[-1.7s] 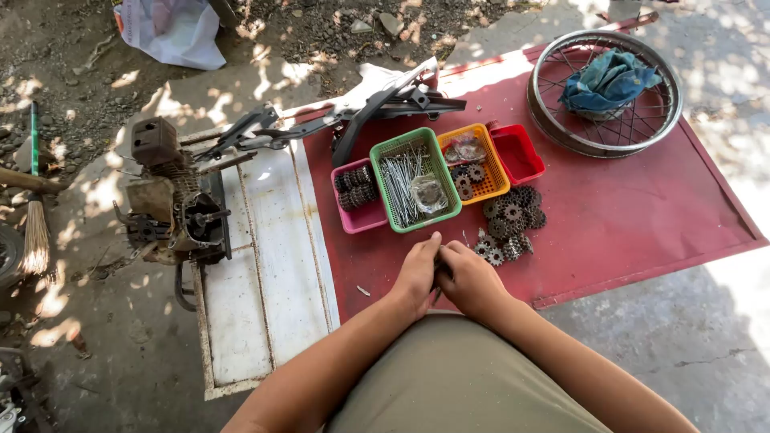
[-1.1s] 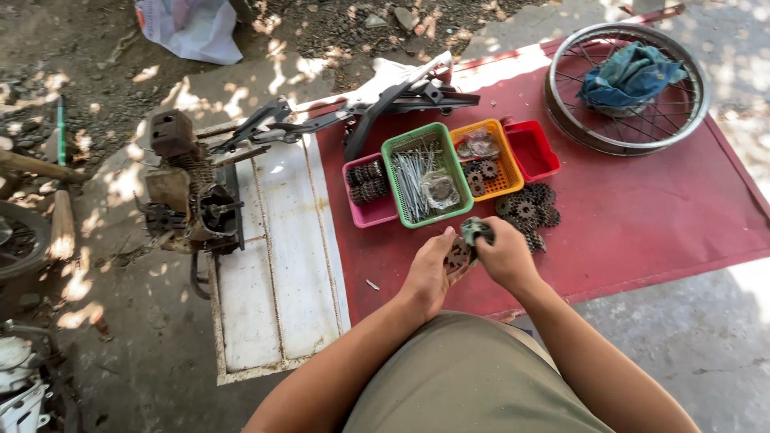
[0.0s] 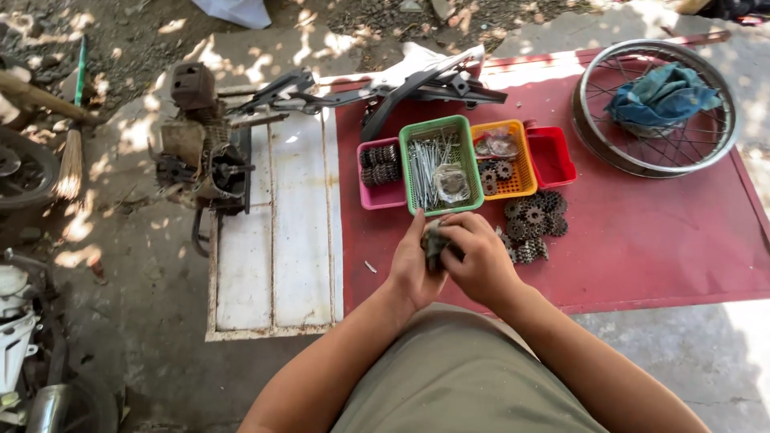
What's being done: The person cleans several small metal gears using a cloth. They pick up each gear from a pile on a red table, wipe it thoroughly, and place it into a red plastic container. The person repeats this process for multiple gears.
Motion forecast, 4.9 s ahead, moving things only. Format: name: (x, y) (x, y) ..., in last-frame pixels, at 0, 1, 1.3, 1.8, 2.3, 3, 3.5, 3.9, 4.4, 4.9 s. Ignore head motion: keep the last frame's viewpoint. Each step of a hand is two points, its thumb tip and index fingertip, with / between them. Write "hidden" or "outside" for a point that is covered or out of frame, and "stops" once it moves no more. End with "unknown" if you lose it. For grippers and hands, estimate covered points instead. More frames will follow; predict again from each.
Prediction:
grey-green cloth: (434, 244) (437, 262) (428, 251) (447, 262) (452, 255) (442, 258) (468, 244) (454, 247) (438, 254) (467, 264)
small brownish metal gear: hidden (424, 234) (425, 237) (428, 242) hidden hidden (423, 248) (433, 225) (441, 237) (448, 249)
left hand: (414, 214)/(445, 219) (407, 203)/(440, 202) (402, 202)/(443, 199) (394, 206)/(445, 206) (453, 275)/(436, 195) (408, 221)/(449, 243) (404, 207)/(423, 217) (426, 213)/(443, 211) (409, 231)/(414, 221) (437, 248)/(457, 233)
right hand: (445, 251)/(437, 233) (445, 270)/(435, 258) (438, 267)/(426, 248) (467, 273)/(449, 255) (463, 275)/(446, 247) (453, 277)/(441, 254) (474, 251)/(464, 235) (462, 245)/(454, 222) (434, 258)/(421, 235) (476, 253)/(461, 242)

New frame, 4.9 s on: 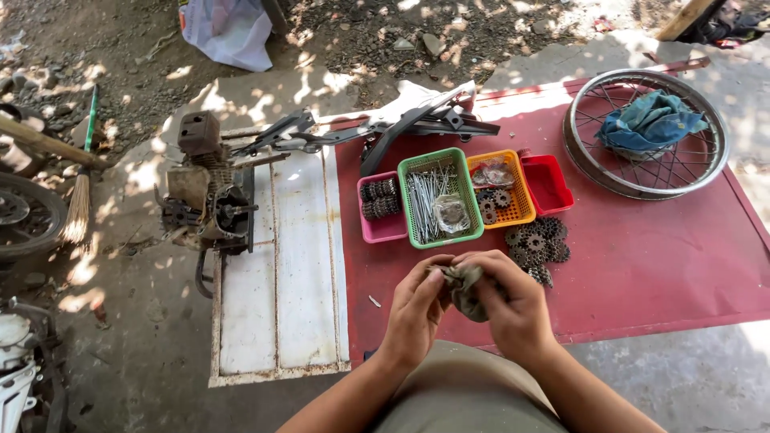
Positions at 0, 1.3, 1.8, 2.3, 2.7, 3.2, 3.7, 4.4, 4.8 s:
grey-green cloth: (467, 290) (468, 275) (467, 275) (473, 281) (471, 274) (460, 274) (463, 285) (468, 288) (469, 280)
small brownish metal gear: (448, 275) (438, 262) (434, 261) (443, 264) (446, 263) (437, 263) (439, 270) (446, 265) (446, 260)
left hand: (437, 275)/(456, 259) (433, 271)/(442, 243) (432, 273)/(437, 245) (422, 265)/(432, 244) (436, 265)/(445, 242) (433, 274)/(438, 248) (424, 269)/(431, 250) (433, 265)/(445, 246) (448, 278)/(449, 242)
right hand: (475, 279)/(460, 269) (461, 279)/(454, 261) (459, 283)/(450, 260) (474, 272)/(464, 264) (466, 277)/(459, 261) (454, 286)/(445, 265) (468, 276)/(452, 266) stops

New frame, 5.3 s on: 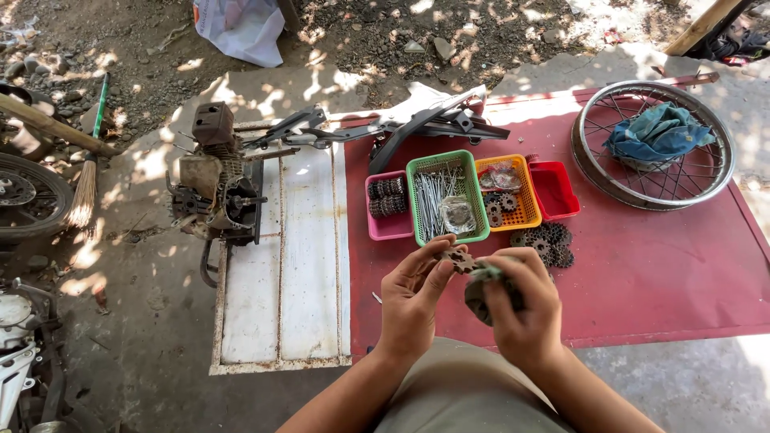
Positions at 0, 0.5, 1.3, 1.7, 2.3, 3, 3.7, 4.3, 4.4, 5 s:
grey-green cloth: (487, 292) (475, 276) (478, 272) (482, 280) (482, 280) (473, 280) (471, 269) (471, 285) stops
small brownish metal gear: (458, 260) (460, 254) (457, 253) (450, 256) (457, 258) (461, 258) (453, 250) (457, 260) (459, 260) (443, 250)
left hand: (449, 271)/(449, 243) (450, 258)/(462, 239) (452, 261)/(457, 240) (449, 266)/(447, 242) (454, 264)/(445, 244) (453, 256)/(457, 245) (453, 262)/(453, 239) (462, 277)/(454, 248) (461, 276)/(454, 248) (418, 251)/(426, 232)
right hand: (489, 283)/(482, 263) (480, 273)/(471, 257) (474, 277)/(470, 258) (479, 281)/(477, 255) (489, 255)/(475, 256) (476, 270)/(468, 259) (467, 278)/(463, 245) (481, 276)/(460, 257) (484, 274)/(462, 260) (470, 274)/(472, 239)

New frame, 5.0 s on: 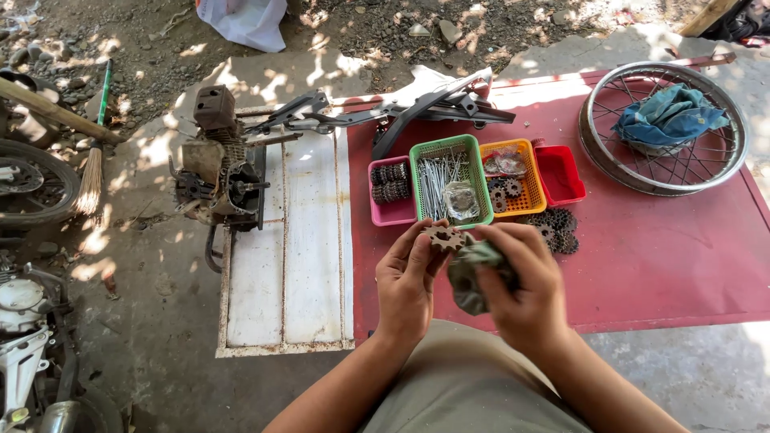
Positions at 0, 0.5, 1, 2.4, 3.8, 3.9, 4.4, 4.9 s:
grey-green cloth: (476, 274) (478, 273) (460, 257) (442, 255) (420, 185) (421, 192) (417, 201) (416, 200)
small brownish metal gear: (446, 237) (460, 240) (449, 235) hidden (415, 179) (416, 188) (407, 187) (409, 181)
left hand: (422, 238)/(430, 219) (455, 251)/(453, 221) (451, 243)/(450, 225) (444, 262)/(454, 268) (393, 201)/(394, 215) (393, 201)/(396, 214) (409, 197)/(403, 182) (407, 183)/(406, 185)
right hand: (474, 260)/(476, 225) (484, 247)/(472, 241) (462, 254)/(457, 231) (442, 250)/(453, 266) (416, 184)/(421, 182) (419, 195)/(424, 193) (416, 204)/(419, 202) (413, 203)/(416, 199)

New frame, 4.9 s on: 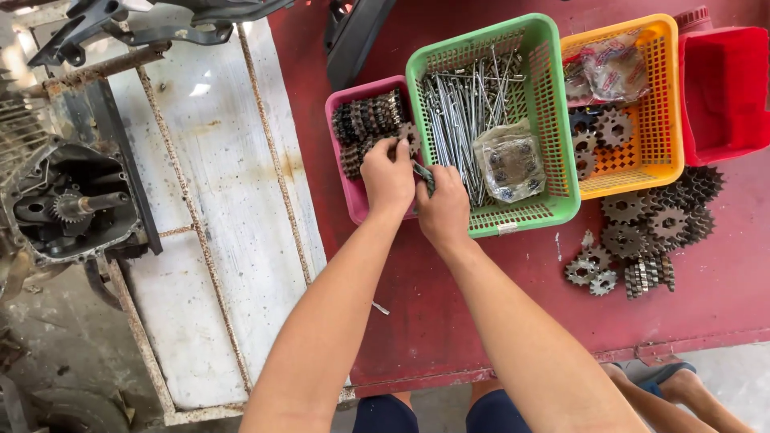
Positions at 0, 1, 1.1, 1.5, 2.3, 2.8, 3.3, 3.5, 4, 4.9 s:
grey-green cloth: (425, 177) (464, 198) (469, 200) (488, 211) (579, 192) (593, 191) (658, 206) (653, 209) (647, 286) (633, 300)
small silver metal gear: (603, 281) (603, 281) (603, 281) (603, 281) (603, 281) (603, 281) (603, 281) hidden hidden (533, 277)
green plastic basket of spokes: (492, 127) (478, 109) (472, 104) (479, 104) (437, 100) (434, 102) (417, 116) stops
left hand: (403, 144)/(402, 143) (424, 141)/(407, 118) (438, 154)/(405, 124) (450, 148)/(424, 110) (598, 4)/outside (596, 1)/outside (630, 199)/(620, 179) (627, 215)/(626, 189) (594, 262)/(591, 243) (547, 293)/(534, 254)
right hand: (419, 185)/(424, 174) (418, 210)/(422, 200) (421, 211)/(425, 199) (488, 212)/(478, 195) (604, 166)/(593, 172) (615, 167)/(603, 167) (652, 201)/(674, 183) (649, 216)/(671, 187) (633, 278)/(652, 259) (621, 300)/(640, 273)

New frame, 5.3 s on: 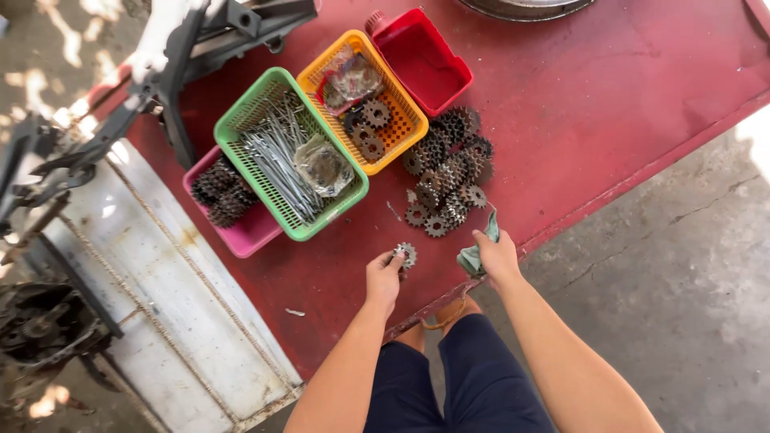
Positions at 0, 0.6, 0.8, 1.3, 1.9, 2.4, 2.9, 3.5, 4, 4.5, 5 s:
grey-green cloth: (478, 250) (415, 356) (410, 370) outside (561, 413) (554, 370) (550, 386) (507, 427) (534, 406) (529, 413) outside
small silver metal gear: (404, 255) hidden hidden hidden hidden hidden (547, 422) hidden hidden outside hidden
left hand: (400, 256)/(402, 253) (391, 368)/(434, 354) (390, 368)/(426, 383) (406, 336)/(446, 329) (467, 360)/(514, 335) (469, 344)/(508, 301) (461, 361)/(505, 325) (414, 430)/(495, 371) (464, 408)/(530, 366) (437, 401)/(503, 370) (447, 429)/(461, 361)
right hand: (465, 233)/(479, 233) (406, 352)/(423, 349) (402, 364)/(420, 356) outside (607, 432)/(556, 410) (574, 361)/(535, 370) (575, 384)/(529, 363) outside (546, 411)/(520, 402) (559, 427)/(525, 418) outside

